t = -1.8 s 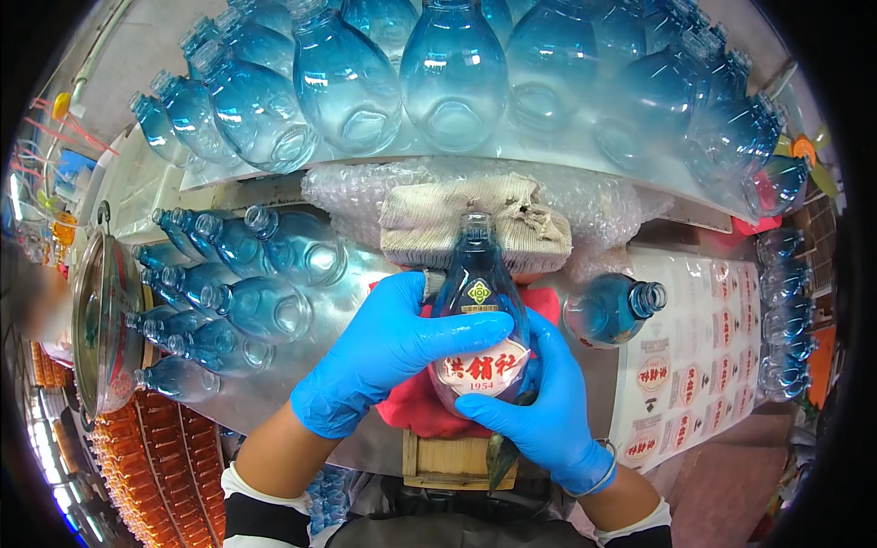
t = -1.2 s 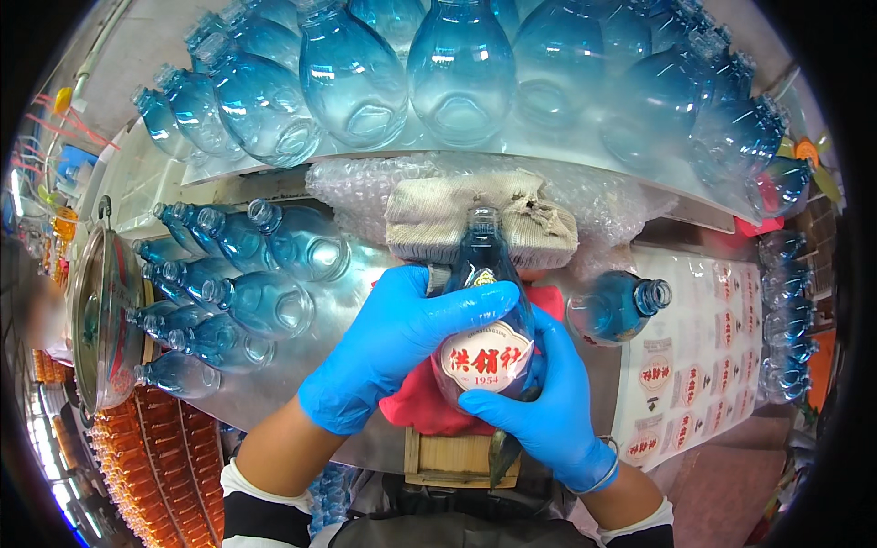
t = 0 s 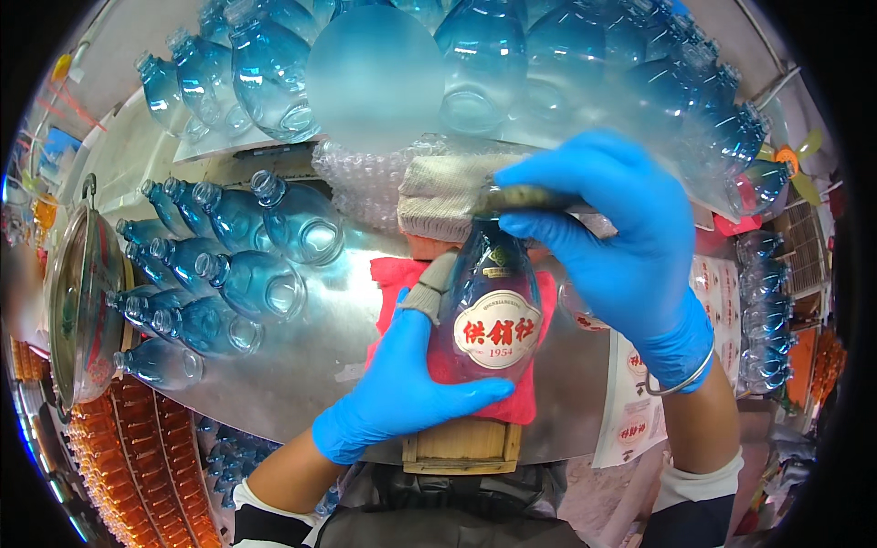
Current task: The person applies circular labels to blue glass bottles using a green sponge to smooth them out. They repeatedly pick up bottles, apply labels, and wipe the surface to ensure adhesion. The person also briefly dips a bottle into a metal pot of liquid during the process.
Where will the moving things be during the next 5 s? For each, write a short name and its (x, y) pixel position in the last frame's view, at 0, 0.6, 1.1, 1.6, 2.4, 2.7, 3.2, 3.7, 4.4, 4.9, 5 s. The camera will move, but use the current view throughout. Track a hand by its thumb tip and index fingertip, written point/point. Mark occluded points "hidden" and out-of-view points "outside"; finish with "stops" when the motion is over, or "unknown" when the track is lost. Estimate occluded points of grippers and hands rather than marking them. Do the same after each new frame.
blue glass bottle with round white label: (496, 290) (489, 295) (490, 289) (487, 293) (489, 300) (487, 298) (485, 301) (479, 297) (484, 306) stops
flat dark green scraper sponge: (532, 200) (568, 409) (531, 420) (527, 406) (534, 387) (534, 389) (558, 394) (542, 399) (535, 386) (539, 396) (547, 394)
left hand: (507, 390)/(450, 255) (493, 392)/(434, 259) (465, 364)/(432, 259) (470, 314)/(465, 259) (468, 325)/(455, 259) (454, 309)/(451, 261) (465, 328)/(452, 261) (471, 335)/(452, 261) (453, 304)/(454, 262) (459, 323)/(453, 261) (458, 324)/(452, 264)
right hand: (525, 246)/(513, 205) (580, 360)/(561, 363) (506, 352)/(526, 273) (507, 315)/(503, 256) (518, 311)/(495, 256) (521, 307)/(497, 256) (510, 341)/(499, 263) (496, 345)/(495, 259) (507, 311)/(492, 264) (500, 338)/(502, 265) (503, 336)/(499, 267)

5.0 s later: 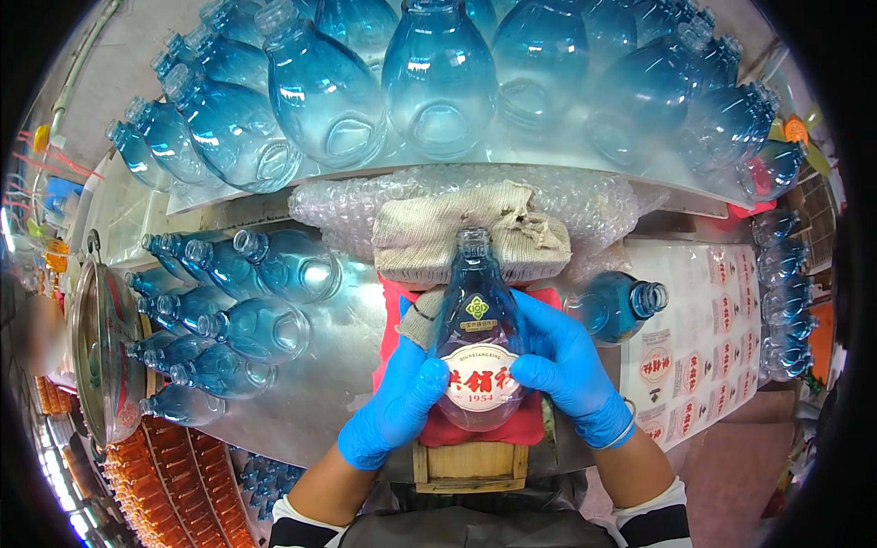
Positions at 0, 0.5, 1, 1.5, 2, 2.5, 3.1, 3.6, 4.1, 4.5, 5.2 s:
blue glass bottle with round white label: (477, 336) (483, 325) (487, 328) (489, 323) (487, 335) (483, 339) (482, 338) (483, 335) (477, 326) stops
flat dark green scraper sponge: (548, 419) (564, 406) (559, 386) (468, 440) (557, 357) (484, 437) (516, 391) (550, 260) (567, 441) (527, 446) (545, 434)
left hand: (446, 365)/(447, 291) (457, 353)/(452, 273) (461, 377)/(455, 286) (444, 365)/(450, 286) (470, 334)/(478, 300) (492, 292)/(494, 309) (465, 268)/(485, 302) (453, 370)/(440, 289) (448, 391)/(422, 285) unknown
right hand: (499, 366)/(495, 289) (579, 322)/(546, 322) (555, 370)/(580, 364) (500, 451)/(467, 454) (551, 356)/(584, 330) (517, 447)/(487, 453) (491, 411)/(490, 376) (528, 286)/(552, 235) (534, 372)/(536, 299) (487, 384)/(499, 291) (503, 383)/(506, 285)

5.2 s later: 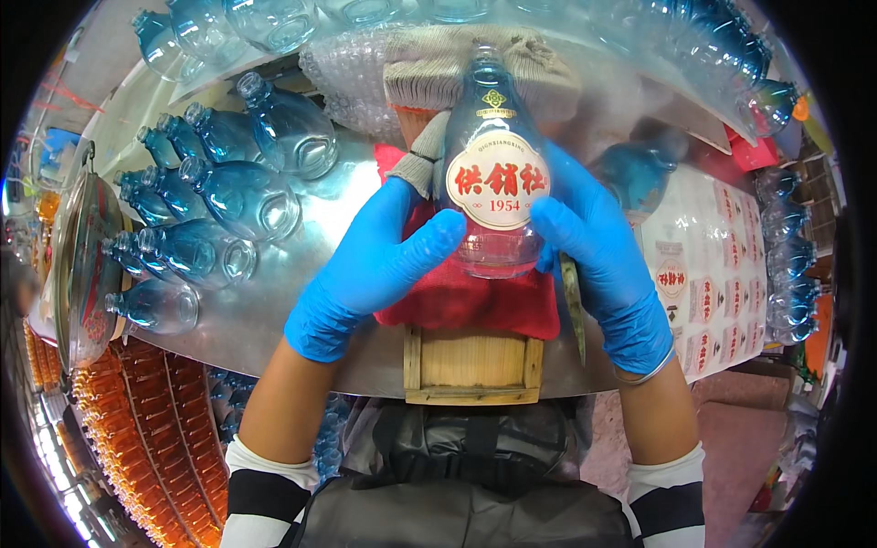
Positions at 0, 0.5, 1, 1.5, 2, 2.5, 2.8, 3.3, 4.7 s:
blue glass bottle with round white label: (495, 159) (497, 160) (500, 161) (492, 160) (490, 165) (489, 171) (498, 166) (493, 168) (491, 193)
flat dark green scraper sponge: (573, 304) (585, 289) (570, 294) (596, 306) (580, 307) (603, 304) (615, 275) (533, 318) (584, 223)
left hand: (473, 229)/(442, 124) (467, 223)/(450, 131) (467, 223)/(445, 126) (467, 238)/(438, 131) (464, 245)/(438, 138) (463, 286)/(428, 152) (511, 282)/(412, 126) (492, 283)/(390, 130) (469, 202)/(450, 163)
right hand: (524, 209)/(518, 138) (532, 215)/(515, 149) (517, 214)/(511, 144) (534, 232)/(522, 148) (525, 259)/(517, 147) (561, 211)/(529, 175) (636, 214)/(594, 222) (558, 334)/(540, 324) (575, 197)/(603, 201)

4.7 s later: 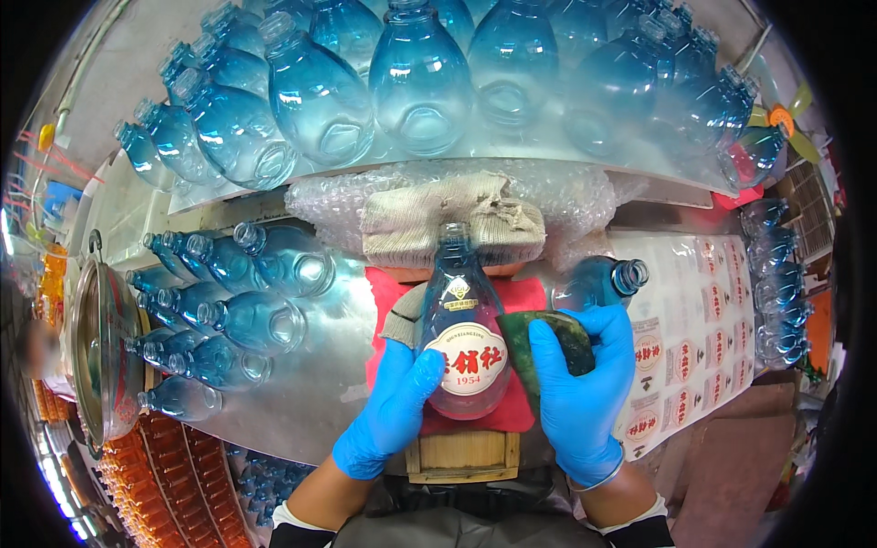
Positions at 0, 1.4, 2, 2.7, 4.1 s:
blue glass bottle with round white label: (463, 326) (489, 322) (463, 333) (472, 324) (470, 314)
flat dark green scraper sponge: (543, 349) (470, 354) (434, 273) (515, 258) (535, 377)
left hand: (441, 350)/(429, 289) (459, 342)/(454, 282) (504, 422)/(406, 295) (505, 412)/(454, 289) (483, 391)/(437, 319)
right hand: (535, 329)/(562, 324) (475, 361)/(466, 311) (432, 284)/(414, 247) (506, 264)/(515, 219) (530, 416)/(535, 400)

